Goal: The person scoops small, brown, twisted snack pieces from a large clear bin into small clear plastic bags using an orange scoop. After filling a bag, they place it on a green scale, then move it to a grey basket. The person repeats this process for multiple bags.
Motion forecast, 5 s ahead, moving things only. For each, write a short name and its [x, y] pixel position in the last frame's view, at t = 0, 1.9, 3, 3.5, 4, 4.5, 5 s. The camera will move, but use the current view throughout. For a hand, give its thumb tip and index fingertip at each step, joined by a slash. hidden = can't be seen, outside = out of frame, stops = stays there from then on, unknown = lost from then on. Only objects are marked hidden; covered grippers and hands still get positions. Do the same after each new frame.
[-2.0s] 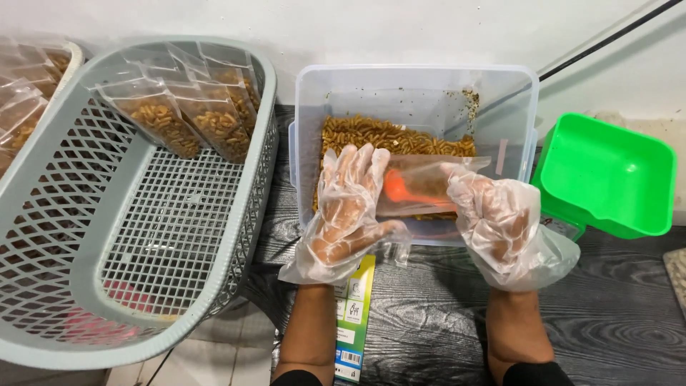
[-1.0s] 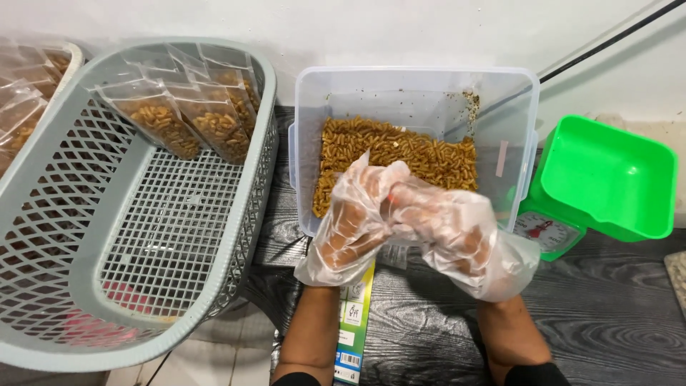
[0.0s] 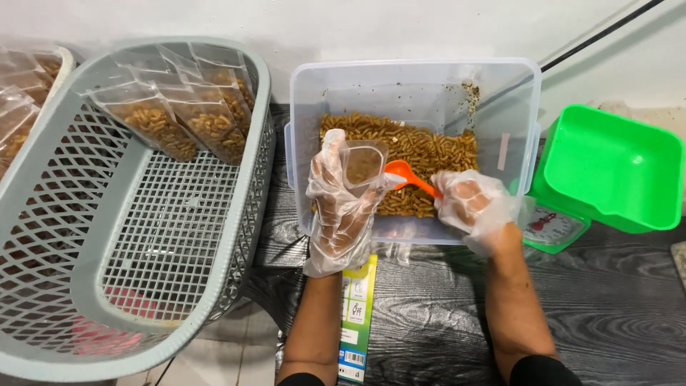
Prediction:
orange plastic scoop: [411, 178] [413, 178] [426, 174] [447, 140] [438, 141] [442, 203] [419, 176]
small clear plastic bag: [359, 177] [369, 184] [377, 169] [385, 169] stops
left hand: [386, 184]/[332, 142] [395, 191]/[355, 153] [406, 187]/[356, 145] [429, 177]/[359, 148] [421, 183]/[365, 169] [417, 185]/[355, 143] [405, 187]/[358, 139]
right hand: [454, 218]/[458, 199] [420, 174]/[421, 176] [440, 157]/[443, 165] [471, 179]/[475, 185] [456, 198]/[458, 199] [446, 190]/[451, 192] [431, 162]/[433, 169]

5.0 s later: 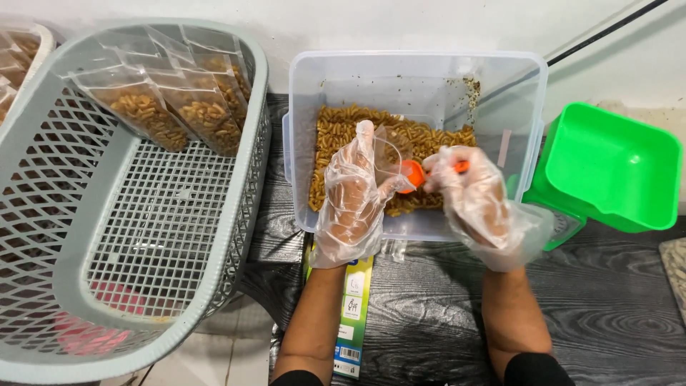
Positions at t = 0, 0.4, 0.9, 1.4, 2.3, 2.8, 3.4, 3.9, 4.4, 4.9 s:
orange plastic scoop: [422, 172] [455, 135] [455, 119] [460, 143] [458, 142] [427, 136] [455, 187] [418, 180] [448, 144] [432, 136]
left hand: [405, 182]/[358, 131] [404, 178]/[364, 128] [404, 178]/[364, 125] [412, 182]/[367, 129] [411, 180]/[365, 125] [403, 179]/[364, 127] [405, 168]/[351, 129] [407, 170]/[355, 130] [411, 185]/[366, 128] [412, 183]/[368, 130]
right hand: [435, 157]/[437, 164] [487, 171]/[479, 196] [480, 189]/[478, 172] [459, 167]/[454, 154] [519, 148]/[498, 161] [463, 206]/[451, 185] [455, 186]/[454, 180] [432, 156]/[430, 163] [506, 137]/[494, 142] [469, 200]/[461, 198]

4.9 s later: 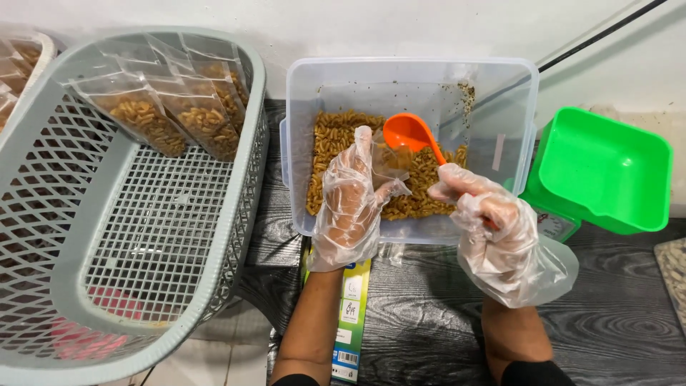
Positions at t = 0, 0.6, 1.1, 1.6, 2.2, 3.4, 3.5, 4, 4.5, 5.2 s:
orange plastic scoop: [426, 140] [452, 146] [418, 171] [422, 180] [460, 137] [456, 172] [456, 174] [460, 183] [454, 202] [415, 193]
small clear plastic bag: [384, 165] [384, 163] [379, 162] [374, 162] [377, 160] [360, 170] [358, 171] [360, 170] [350, 178] [340, 172]
left hand: [409, 188]/[365, 135] [411, 186]/[358, 139] [399, 182]/[357, 132] [395, 181]/[345, 142] [403, 173]/[349, 134] [371, 157]/[335, 122] [389, 158]/[340, 125] [405, 188]/[360, 144] [338, 181]/[347, 162] [376, 188]/[341, 150]
right hand: [462, 203]/[455, 202] [439, 178]/[438, 168] [431, 172]/[424, 172] [455, 147]/[446, 161] [511, 133]/[494, 139] [466, 182]/[468, 190] [462, 182]/[465, 191] [456, 185]/[457, 196] [438, 193]/[438, 206] [407, 177]/[409, 189]

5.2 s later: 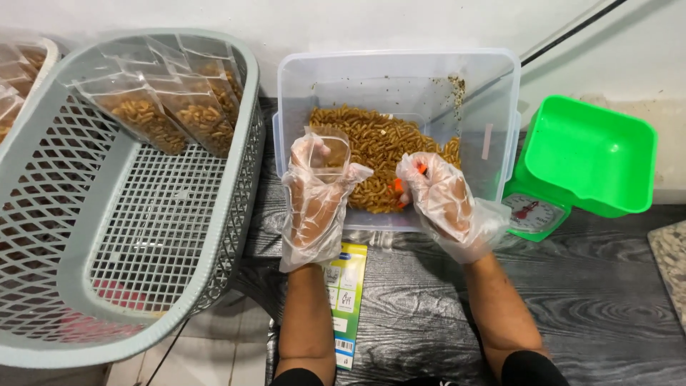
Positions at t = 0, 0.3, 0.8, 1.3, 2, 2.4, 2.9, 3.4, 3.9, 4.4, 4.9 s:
orange plastic scoop: [403, 181] [404, 176] [389, 174] [425, 160] [413, 150] [412, 152] [432, 126] [395, 122] [443, 130] [434, 165] [413, 182]
small clear plastic bag: [328, 160] [340, 160] [344, 159] [348, 158] [346, 157] [350, 156] [364, 153] stops
left hand: [361, 173]/[329, 140] [377, 178]/[327, 134] [381, 168]/[322, 132] [395, 181]/[329, 132] [391, 181]/[324, 130] [387, 191]/[324, 140] [390, 192]/[335, 134] [389, 188]/[341, 143] [383, 187]/[332, 131] stops
right hand: [395, 166]/[398, 178] [422, 144]/[418, 155] [401, 156]/[398, 162] [447, 134]/[442, 143] [418, 150]/[420, 154] [455, 133]/[444, 140] [483, 146]/[480, 147] [429, 197]/[422, 189] [436, 151]/[432, 135] [442, 165]/[443, 155] [423, 156]/[419, 166]

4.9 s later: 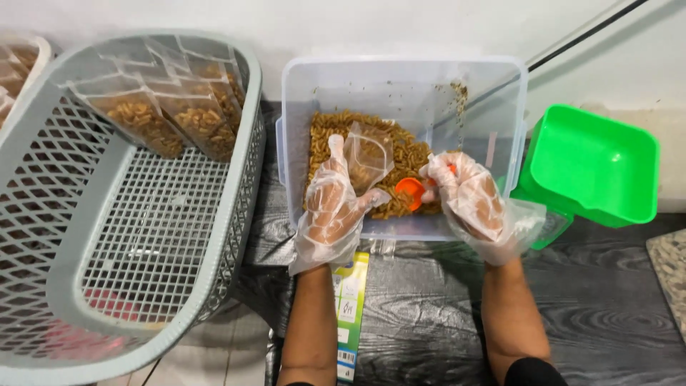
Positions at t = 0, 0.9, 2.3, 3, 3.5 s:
orange plastic scoop: [419, 188] [412, 169] [438, 137] [449, 149] [426, 190]
left hand: [386, 189]/[336, 140] [385, 193]/[339, 156] [386, 194]/[343, 148] stops
right hand: [429, 161]/[425, 171] [440, 141]/[432, 152] [503, 166]/[494, 165] [458, 173]/[460, 176] [435, 183]/[432, 189]

